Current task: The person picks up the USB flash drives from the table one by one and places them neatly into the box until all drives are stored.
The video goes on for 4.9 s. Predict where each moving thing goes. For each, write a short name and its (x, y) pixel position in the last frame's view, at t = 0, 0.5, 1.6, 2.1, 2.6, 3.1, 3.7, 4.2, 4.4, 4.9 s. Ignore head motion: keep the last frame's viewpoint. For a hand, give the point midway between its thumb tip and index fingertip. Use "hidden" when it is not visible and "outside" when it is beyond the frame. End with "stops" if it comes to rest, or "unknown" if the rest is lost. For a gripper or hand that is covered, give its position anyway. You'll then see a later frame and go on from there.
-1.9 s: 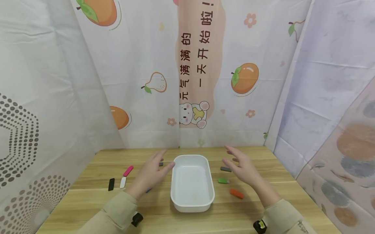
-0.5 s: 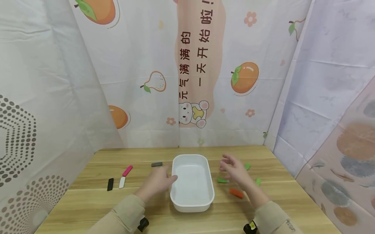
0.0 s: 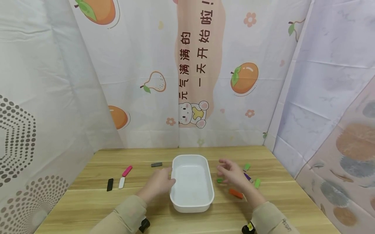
right hand: (218, 165) (217, 165) (227, 157) (230, 150) (227, 149) (228, 153) (228, 161) (228, 165) (227, 166) (227, 170)

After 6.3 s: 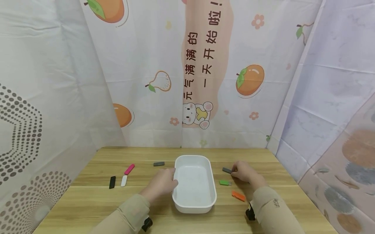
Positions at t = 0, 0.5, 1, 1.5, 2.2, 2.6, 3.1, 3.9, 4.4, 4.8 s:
gray USB flash drive: (227, 170) (227, 170) (226, 168) (222, 165) (218, 159) (215, 154) (209, 150) (196, 150) (189, 157) (186, 162)
right hand: (232, 176) (231, 176) (230, 173) (226, 169) (223, 163) (219, 158) (214, 153) (201, 153) (193, 160) (191, 164)

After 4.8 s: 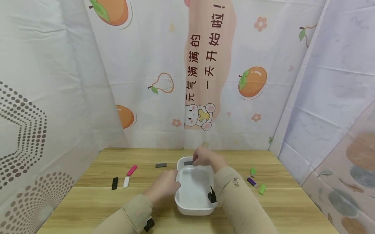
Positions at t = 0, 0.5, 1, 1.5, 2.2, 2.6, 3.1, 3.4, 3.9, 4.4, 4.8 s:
gray USB flash drive: (189, 163) (188, 166) (188, 167) (186, 169) (187, 171) stops
right hand: (193, 166) (191, 168) (191, 170) (190, 171) (192, 174) (192, 174) (192, 174) (192, 173) (192, 165) (195, 158) (199, 155)

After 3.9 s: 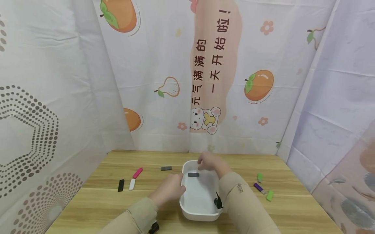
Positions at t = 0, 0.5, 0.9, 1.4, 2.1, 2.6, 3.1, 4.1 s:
right hand: (197, 169) (200, 161) (205, 158) (214, 158) (226, 163) (231, 166) (236, 170) (238, 183)

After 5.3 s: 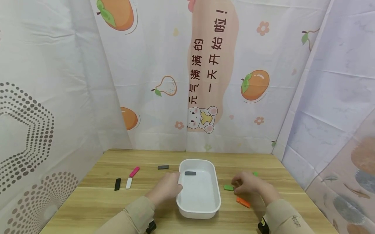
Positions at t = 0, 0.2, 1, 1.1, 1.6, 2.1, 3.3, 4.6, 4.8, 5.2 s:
green USB flash drive: (229, 187) (229, 187) (229, 188) (229, 188) (229, 187) (229, 188) (229, 183) (229, 170) (228, 168) (227, 165)
right hand: (233, 191) (233, 191) (233, 193) (233, 193) (233, 193) (233, 193) (234, 188) (234, 174) (233, 172) (232, 169)

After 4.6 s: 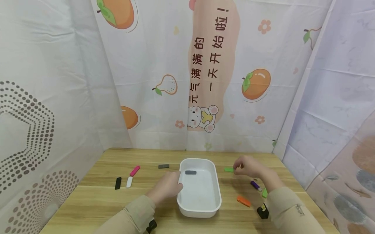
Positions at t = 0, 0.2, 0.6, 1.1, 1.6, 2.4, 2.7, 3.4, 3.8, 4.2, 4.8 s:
green USB flash drive: (230, 170) (229, 167) (228, 164) (224, 161) (219, 159) (208, 158) (205, 159) (201, 159) (197, 160) (195, 161) (191, 164)
right hand: (234, 173) (233, 171) (232, 168) (228, 165) (223, 163) (213, 162) (210, 163) (204, 163) (201, 164) (198, 165) (194, 168)

